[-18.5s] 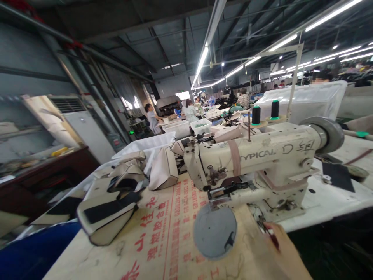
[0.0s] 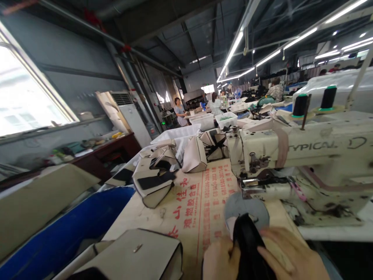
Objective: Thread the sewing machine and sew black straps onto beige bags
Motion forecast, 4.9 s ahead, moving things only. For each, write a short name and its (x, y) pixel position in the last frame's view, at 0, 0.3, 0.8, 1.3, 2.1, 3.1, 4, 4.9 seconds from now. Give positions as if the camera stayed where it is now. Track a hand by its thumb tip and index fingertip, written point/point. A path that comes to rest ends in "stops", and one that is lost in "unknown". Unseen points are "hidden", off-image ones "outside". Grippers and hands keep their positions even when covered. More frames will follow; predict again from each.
beige bag with black lining and strap: (251, 250) (253, 246) (253, 227) (255, 221) (253, 210) (255, 218) (255, 233) (242, 224)
left hand: (232, 243)/(234, 265) (231, 233)/(231, 254) (250, 206)/(247, 198) (245, 205)/(244, 196) (245, 198)/(249, 190) (246, 193)/(249, 196) (249, 202)/(250, 200) (239, 194)/(243, 198)
right hand: (264, 260)/(256, 242) (255, 217)/(245, 207) (254, 203)/(245, 198) (246, 202)/(247, 202) (249, 198)/(250, 204) (251, 193)/(247, 194) (255, 196)/(253, 201) (251, 192)/(250, 200)

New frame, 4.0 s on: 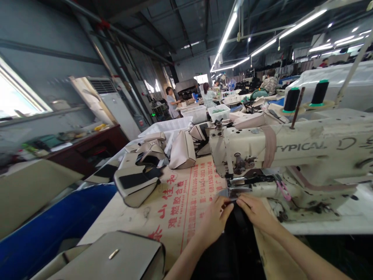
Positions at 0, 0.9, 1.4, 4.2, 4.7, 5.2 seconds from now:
beige bag with black lining and strap: (236, 246) (223, 233) (219, 225) (198, 194) (204, 195) (188, 194)
left hand: (232, 210)/(233, 207) (222, 200)/(227, 203) (224, 202)/(226, 201) unknown
right hand: (239, 202)/(237, 208) (234, 197)/(233, 205) (234, 198)/(231, 202) (232, 184)/(224, 192) (233, 184)/(225, 192) (232, 185)/(224, 188)

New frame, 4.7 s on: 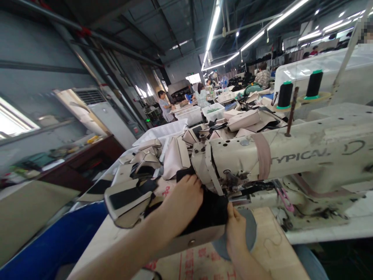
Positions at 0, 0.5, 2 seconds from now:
beige bag with black lining and strap: (195, 222) (179, 220) (178, 211)
left hand: (211, 218)/(212, 214) (224, 200)/(216, 207) (215, 196)/(217, 199)
right hand: (229, 203)/(221, 211) (228, 204)/(220, 207) (224, 201)/(219, 203)

